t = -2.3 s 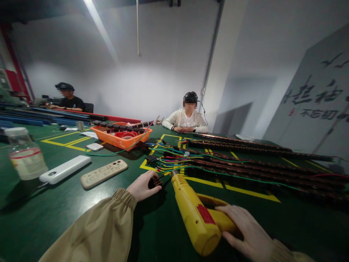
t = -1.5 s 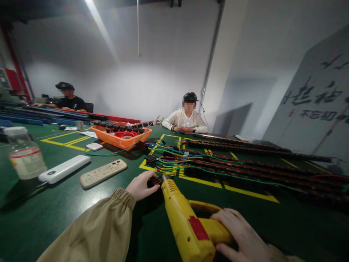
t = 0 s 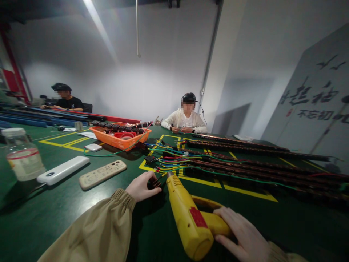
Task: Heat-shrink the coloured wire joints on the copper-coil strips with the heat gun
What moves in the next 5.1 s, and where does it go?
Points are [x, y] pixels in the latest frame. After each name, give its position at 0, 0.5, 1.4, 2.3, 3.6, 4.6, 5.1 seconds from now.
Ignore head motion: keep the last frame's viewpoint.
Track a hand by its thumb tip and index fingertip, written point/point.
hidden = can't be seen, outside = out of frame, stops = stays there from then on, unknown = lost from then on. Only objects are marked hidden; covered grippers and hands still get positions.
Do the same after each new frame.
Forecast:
yellow heat gun: [190, 217] [191, 212] [189, 220] [188, 223] [194, 215] [196, 211] [190, 220]
right hand: [216, 234]/[213, 215] [217, 230]/[214, 213] [216, 239]/[212, 218] [216, 243]/[211, 219] [215, 233]/[214, 216] [218, 228]/[217, 210] [215, 237]/[213, 218]

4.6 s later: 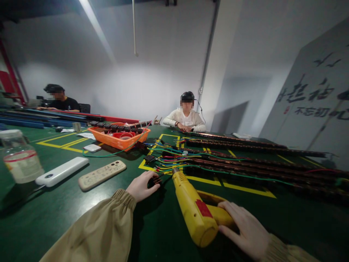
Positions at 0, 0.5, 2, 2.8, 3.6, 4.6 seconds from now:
yellow heat gun: [196, 209] [190, 217] [195, 209] [187, 222] [193, 210] [185, 220]
right hand: [217, 224]/[217, 207] [215, 234]/[213, 215] [219, 226]/[215, 209] [213, 236]/[208, 216] [215, 224]/[213, 210] [210, 236]/[207, 216]

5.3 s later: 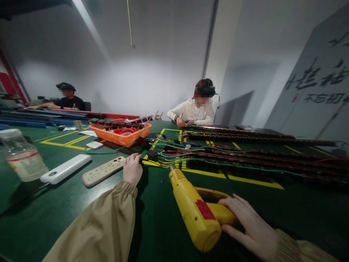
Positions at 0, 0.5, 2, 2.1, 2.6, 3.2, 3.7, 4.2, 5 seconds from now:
yellow heat gun: [195, 210] [196, 211] [203, 225] [202, 225] [203, 226] [202, 226] [202, 226] [203, 227] [183, 241]
black connector block with yellow-sleeved wire: [153, 154] [153, 153] [139, 173] [139, 176] [138, 186] [151, 192] [145, 177] [146, 175] [149, 174]
left hand: [138, 163]/[143, 156] [154, 155]/[149, 150] [145, 168]/[143, 165] [146, 178]/[146, 168] [141, 171]/[141, 173] [148, 172]/[149, 176] [150, 181]/[149, 170] [150, 177]/[148, 166] [154, 177]/[152, 169]
right hand: [221, 223]/[217, 205] [221, 224]/[217, 205] [211, 202]/[213, 205] [202, 198]/[205, 202] [195, 194]/[199, 208] [199, 197]/[200, 207] [200, 199]/[199, 207] [200, 202]/[195, 203] [186, 213]/[177, 209]

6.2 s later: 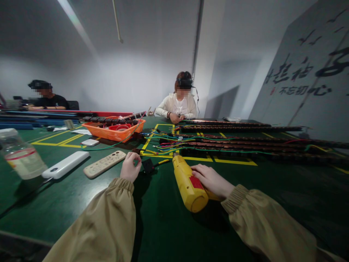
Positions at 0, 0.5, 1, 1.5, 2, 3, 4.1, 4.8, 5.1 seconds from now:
yellow heat gun: [190, 183] [183, 195] [180, 203] [183, 189] [184, 186] [181, 189] [177, 206] [183, 190] [184, 188]
left hand: [139, 161]/[140, 162] [153, 170]/[152, 157] [151, 173]/[153, 157] [152, 173]/[154, 157] [153, 172]/[152, 157] [151, 173]/[153, 158] [150, 173]/[154, 159] [154, 170]/[152, 163] [156, 170]/[152, 163]
right hand: [192, 171]/[188, 170] [185, 187]/[179, 173] [184, 185]/[177, 180] [192, 178]/[191, 180] [193, 177]/[192, 179] [191, 179]/[190, 181] [188, 190]/[179, 186] [193, 182]/[188, 178] [194, 181]/[188, 177]

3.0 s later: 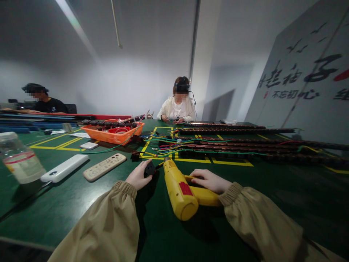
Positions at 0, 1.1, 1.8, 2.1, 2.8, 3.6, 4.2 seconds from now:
yellow heat gun: [181, 190] [178, 207] [183, 191] [183, 189] [177, 206] [182, 188] [175, 210]
left hand: [151, 175]/[152, 160] [149, 175]/[153, 161] [153, 172]/[151, 165] [155, 172]/[151, 166] [154, 172]/[152, 164] [150, 166]/[147, 161] [150, 167]/[151, 162]
right hand: [191, 180]/[189, 182] [187, 191]/[179, 187] [192, 183]/[187, 180] [193, 182]/[187, 178] [187, 191]/[180, 188] [192, 182]/[191, 181] [185, 195]/[182, 193]

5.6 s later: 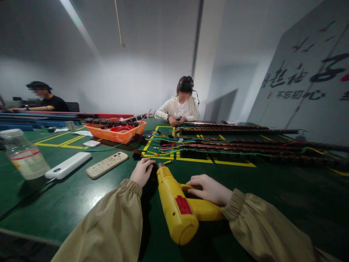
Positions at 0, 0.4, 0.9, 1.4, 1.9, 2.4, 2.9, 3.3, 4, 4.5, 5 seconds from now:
yellow heat gun: [177, 205] [177, 206] [184, 186] [177, 201] [175, 211] [181, 188] [176, 210] [176, 211] [183, 187] [182, 184] [182, 181]
black connector block with yellow-sleeved wire: [151, 168] [150, 168] [149, 168] [149, 168] [149, 168] [149, 168] [151, 168] [151, 169] [142, 158] [136, 151] [137, 152]
left hand: [152, 165]/[156, 163] [152, 166]/[153, 166] [152, 165]/[153, 166] [151, 165]/[152, 166] [150, 165]/[151, 166] [151, 165]/[153, 166] [153, 166]/[156, 164] [153, 167]/[156, 166] [142, 153]/[145, 153] [155, 149]/[159, 147] [172, 149]/[172, 148]
right hand: [188, 190]/[186, 191] [187, 192]/[184, 191] [195, 180]/[194, 180] [189, 189]/[189, 191] [187, 194]/[185, 194] [194, 180]/[196, 184] [189, 193]/[188, 195] [189, 193]/[186, 193] [196, 178]/[194, 176] [196, 182]/[194, 176] [195, 183]/[192, 176]

